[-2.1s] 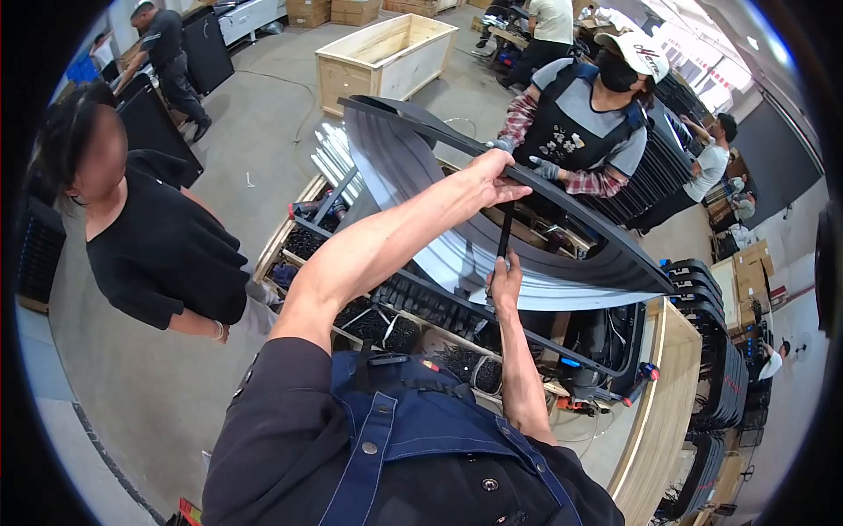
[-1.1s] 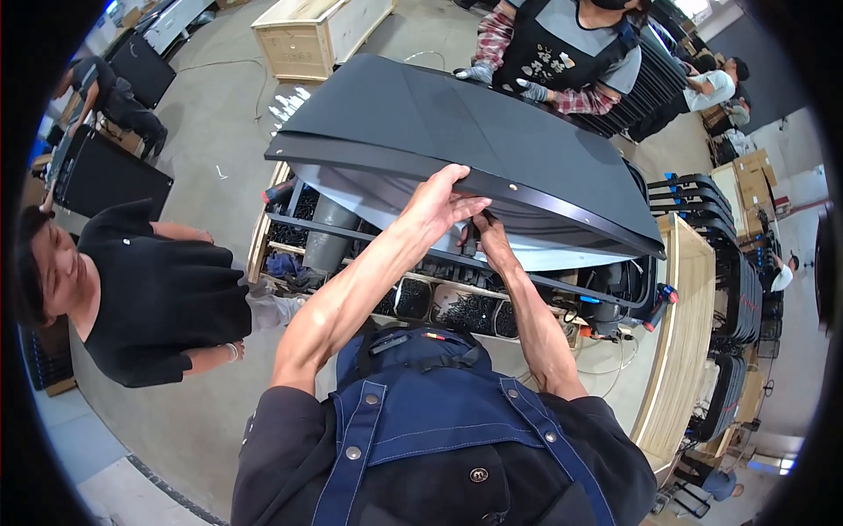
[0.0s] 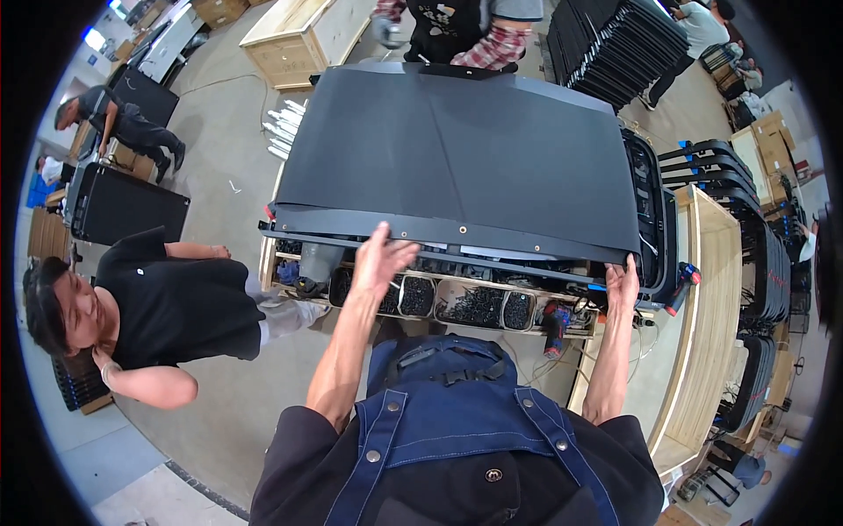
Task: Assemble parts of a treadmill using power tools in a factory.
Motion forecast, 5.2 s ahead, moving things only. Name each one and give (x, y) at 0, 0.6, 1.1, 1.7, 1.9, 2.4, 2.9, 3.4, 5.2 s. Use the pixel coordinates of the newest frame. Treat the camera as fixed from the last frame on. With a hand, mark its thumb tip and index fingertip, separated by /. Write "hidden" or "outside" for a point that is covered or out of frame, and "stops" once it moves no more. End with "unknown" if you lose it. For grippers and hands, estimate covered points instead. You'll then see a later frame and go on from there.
treadmill deck with black belt: (454, 160) (455, 164) (463, 170) (478, 186) (479, 179) (449, 169) stops
black pneumatic driver with clear hose: hidden hidden hidden hidden hidden (626, 320) (627, 322) (706, 378) (549, 261)
left hand: (386, 225)/(399, 232) (354, 230)/(358, 236) (359, 257)/(364, 265) (314, 240)/(337, 226) (305, 231)/(329, 220) (391, 325)/(387, 335) (420, 356)/(411, 363) (355, 293)/(350, 291) (473, 276)/(480, 276)
right hand: (634, 255)/(623, 252) (633, 262)/(623, 271) (643, 278)/(640, 282) (619, 278)/(612, 278) (615, 279)/(612, 276) (612, 331)/(615, 331) (616, 317)/(616, 318) (725, 383)/(716, 371) (551, 250)/(564, 223)

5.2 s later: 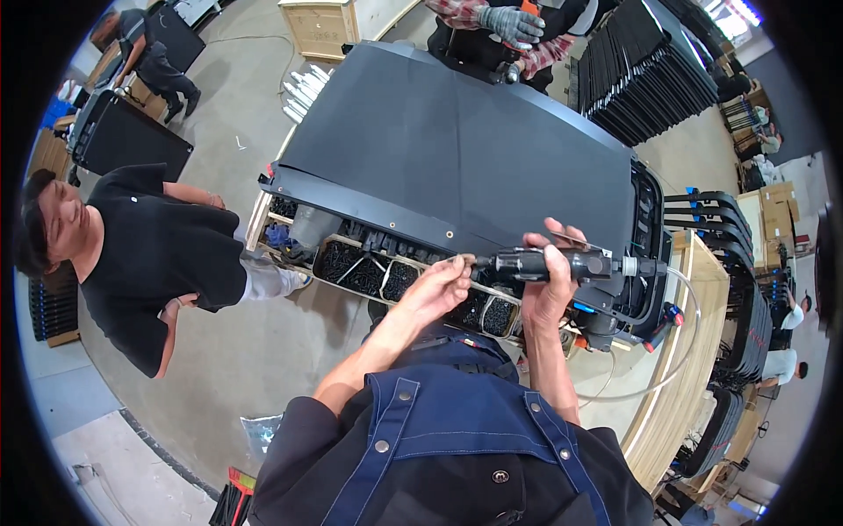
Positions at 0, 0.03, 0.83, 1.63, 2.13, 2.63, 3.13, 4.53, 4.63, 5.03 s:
treadmill deck with black belt: (461, 158) (461, 158) (450, 149) (428, 149) (410, 166) (420, 166) (423, 168) (427, 169) (431, 163) (431, 163)
black pneumatic driver with clear hose: (547, 264) (547, 257) (456, 189) (493, 187) (488, 190) (494, 178) (494, 214) (485, 208) (481, 201) (483, 201)
black bolt: (470, 263) (469, 257) hidden (448, 235) (448, 235) (448, 235) (448, 235) hidden hidden hidden
left hand: (466, 268)/(472, 269) (462, 254)/(472, 258) (378, 209)/(387, 220) (439, 251)/(449, 246) (500, 264)/(509, 253) (518, 261)/(529, 244) (510, 268)/(516, 263) (512, 268)/(511, 249) (489, 265)/(505, 254) (445, 232)/(467, 232)
right hand: (550, 253)/(567, 230) (542, 245)/(563, 220) (428, 225)/(417, 193) (457, 198)/(466, 166) (468, 186)/(477, 147) (473, 177)/(479, 138) (468, 216)/(487, 182) (452, 215)/(463, 173) (450, 209)/(461, 168) (455, 206)/(467, 166)

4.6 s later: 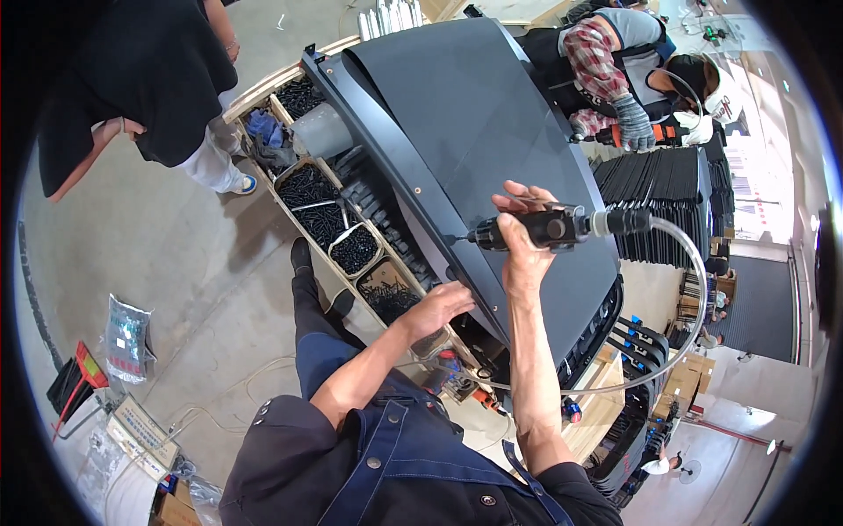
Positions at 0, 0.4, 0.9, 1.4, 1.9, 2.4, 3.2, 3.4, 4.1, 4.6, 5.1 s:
treadmill deck with black belt: (474, 158) (474, 158) (474, 158) (474, 158) (516, 200) (490, 177) (481, 169) (480, 167) (496, 177) (490, 174) (489, 174)
black pneumatic driver with clear hose: (540, 230) (538, 231) (541, 240) (542, 238) (531, 254) (531, 254) (531, 254) (531, 254) (531, 254) (531, 254) (535, 243)
left hand: (468, 287)/(484, 285) (437, 229)/(456, 242) (452, 230)/(461, 234) (387, 183)/(409, 196) (397, 135)/(398, 138) (396, 149)/(394, 146) (349, 119)/(372, 132) (340, 118)/(365, 129) stops
right hand: (503, 217)/(533, 188) (506, 216)/(537, 189) (509, 223)/(544, 202) (508, 218)/(540, 199) (521, 388)/(551, 383) (530, 391)/(537, 388) (534, 384)/(542, 381) (535, 383)/(541, 379) (529, 385)/(536, 385) (526, 385)/(540, 381) (513, 237)/(553, 223)

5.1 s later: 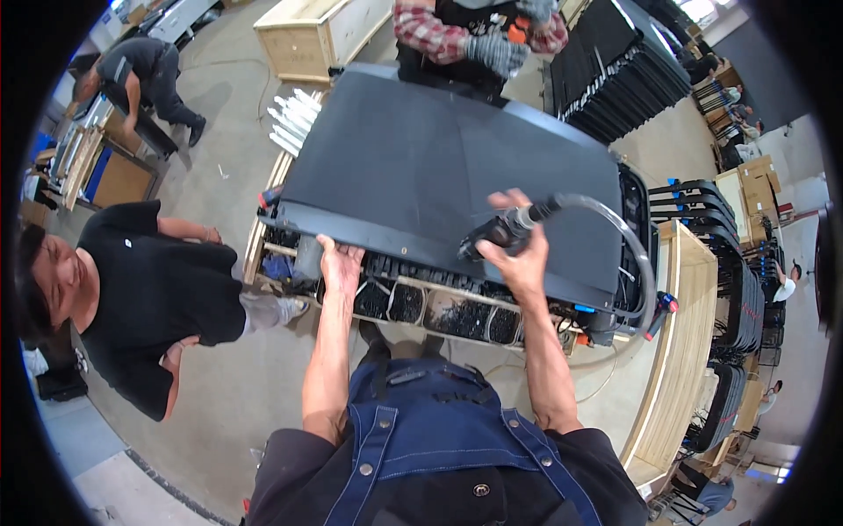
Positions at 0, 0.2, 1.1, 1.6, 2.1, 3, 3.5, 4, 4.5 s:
black pneumatic driver with clear hose: (501, 233) (488, 214) (499, 249) stops
flat silver wrench: (363, 290) (363, 290) (363, 290) (376, 304) (369, 365) (462, 382) (430, 373) (424, 355) (417, 337)
small nut: hidden hidden hidden hidden (402, 321) (469, 332) (460, 328) (470, 313) (463, 311)
left hand: (318, 233)/(341, 226) (319, 234)/(342, 231) (369, 299)/(362, 294) (369, 314)/(372, 298) (382, 324)/(390, 332) (459, 336)/(455, 330) (458, 327)/(458, 323) (453, 321)/(462, 306) (463, 317)/(459, 316)
right hand: (482, 241)/(507, 202) (465, 224)/(476, 197) (434, 339)/(435, 329) (402, 315)/(402, 309) (407, 310)/(407, 311) (478, 328)/(468, 324) (472, 327)/(466, 323) (481, 310)/(473, 313) (467, 312)/(467, 317)

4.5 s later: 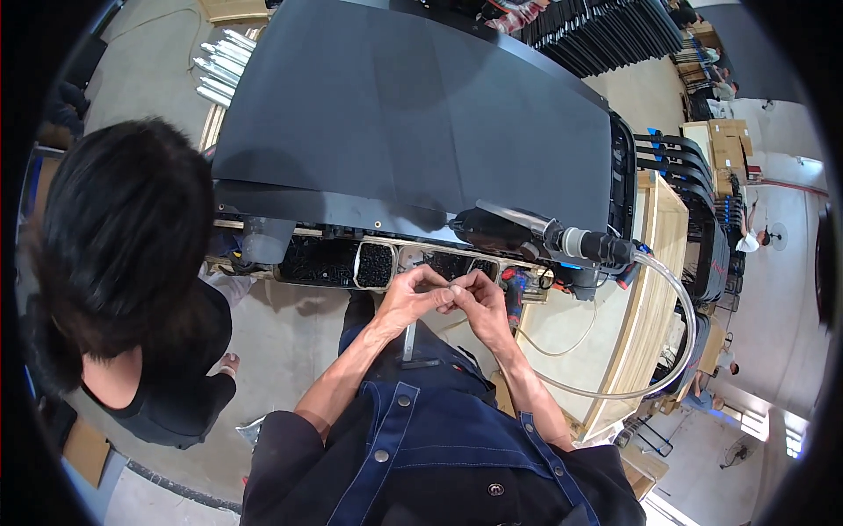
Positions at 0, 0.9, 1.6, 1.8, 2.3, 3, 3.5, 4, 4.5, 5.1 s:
black pneumatic driver with clear hose: (511, 235) (507, 214) (506, 230) (509, 228) (507, 226) (514, 213) (579, 297) (628, 331) (585, 294) (589, 291)
flat silver wrench: (410, 337) (416, 276) (418, 272) (418, 271) (327, 266) stops
left hand: (452, 294)/(445, 290) (439, 211)/(444, 222) (430, 221)/(432, 219) (430, 220)/(432, 218) (411, 246)/(410, 247) (407, 245)/(411, 234) (412, 218)/(416, 219) (374, 200)/(372, 196) (363, 192)/(361, 198) (405, 260)/(408, 263)
right hand: (456, 288)/(454, 291) (479, 244)/(487, 161) (468, 237)/(483, 209) (468, 238)/(483, 210) (470, 216)/(505, 181) (477, 204)/(503, 165) (579, 285)/(581, 277) (618, 322)/(623, 326) (580, 295)/(583, 294) (538, 287)/(545, 282)

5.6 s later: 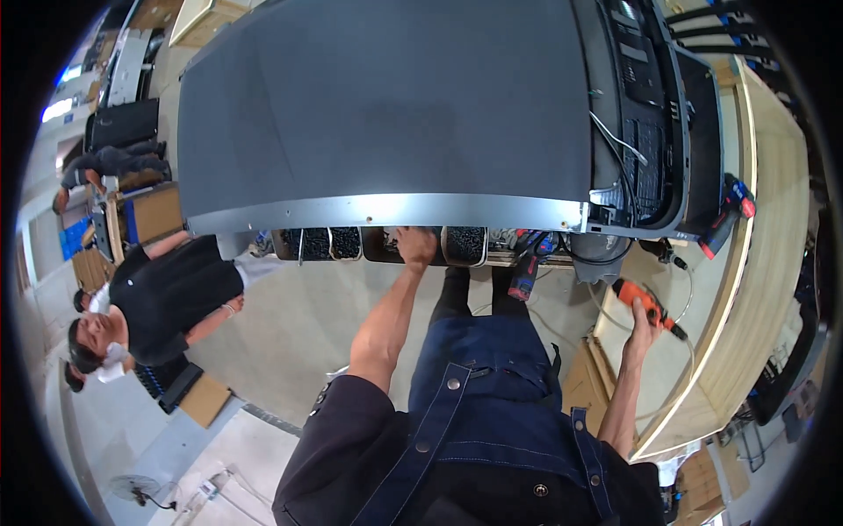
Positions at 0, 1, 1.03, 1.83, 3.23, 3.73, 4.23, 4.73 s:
orange pneumatic screwdriver: (641, 304) (652, 404) (652, 405) (560, 373) (657, 323) (669, 317) (619, 245) (641, 254)
handful of small black screws: hidden (414, 243) (413, 240) (433, 292) (510, 287) (556, 230) (478, 259) (466, 298)
left hand: (424, 231)/(413, 219) (410, 246)/(422, 236) (410, 243)/(422, 233) (424, 282)/(444, 291) (517, 286)/(519, 278) (558, 227)/(566, 223) (471, 242)/(486, 246) (465, 290)/(473, 294)
right hand: (639, 297)/(643, 290) (685, 424)/(687, 381) (688, 425)/(689, 379) (577, 359)/(601, 314) (672, 303)/(677, 274) (640, 276)/(679, 250) (543, 245)/(561, 204) (566, 237)/(591, 201)

